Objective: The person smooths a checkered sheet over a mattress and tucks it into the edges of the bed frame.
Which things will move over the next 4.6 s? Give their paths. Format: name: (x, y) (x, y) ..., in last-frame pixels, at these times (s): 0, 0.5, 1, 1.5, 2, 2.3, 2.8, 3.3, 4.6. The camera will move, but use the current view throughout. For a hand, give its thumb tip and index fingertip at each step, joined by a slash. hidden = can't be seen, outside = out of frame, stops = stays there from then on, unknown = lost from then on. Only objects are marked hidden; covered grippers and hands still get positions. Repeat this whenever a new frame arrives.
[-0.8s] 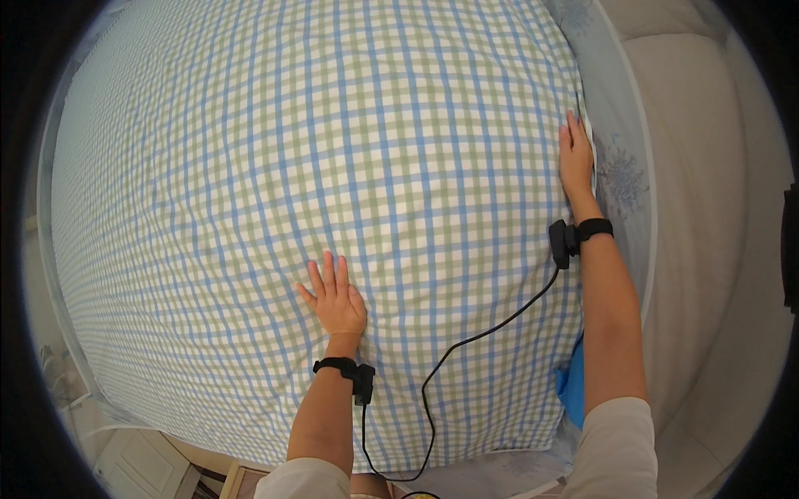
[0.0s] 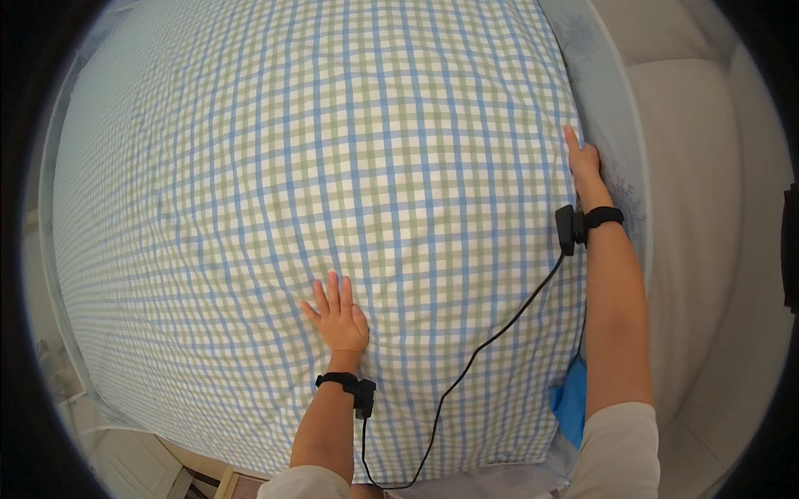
blue and green checkered sheet: (343, 193) (325, 205) (334, 207) (358, 238) (316, 285) (263, 292) (277, 318) (251, 347) (260, 343)
left hand: (351, 304)/(344, 276) (352, 305)/(347, 277) (352, 301)/(346, 272) (347, 299)/(340, 270) (391, 315)/(392, 288) (439, 408)/(444, 387) (359, 376)/(349, 356) (290, 369)/(273, 350) (285, 428)/(268, 415)
right hand: (562, 128)/(571, 145) (572, 192)/(578, 197) (582, 242)/(583, 243) (575, 322)/(563, 322) (577, 302)/(581, 302) (560, 305)/(578, 296) (536, 323)/(548, 304) (546, 317)/(561, 298) (343, 406)/(321, 388)

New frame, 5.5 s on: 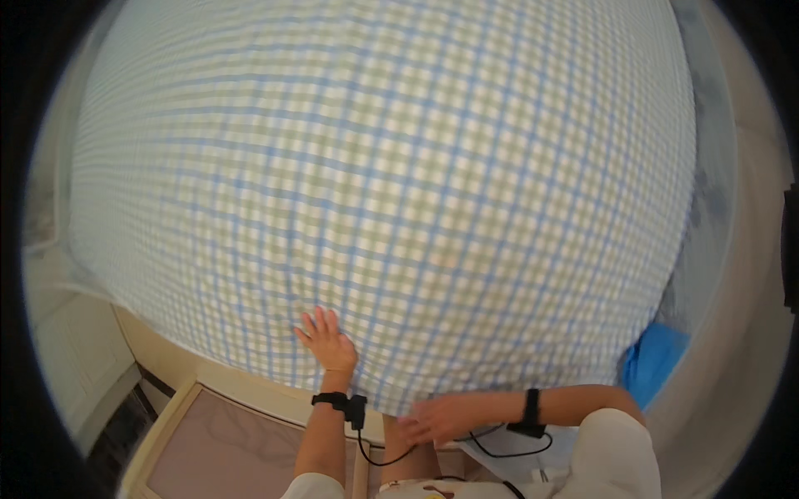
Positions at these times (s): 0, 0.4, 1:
blue and green checkered sheet: (381, 156) (430, 187) (444, 218)
left hand: (330, 326)/(315, 301) (319, 326)/(302, 300) (386, 398)/(402, 388)
right hand: (431, 405)/(403, 391) (470, 260)/(464, 235) (559, 333)/(561, 317)

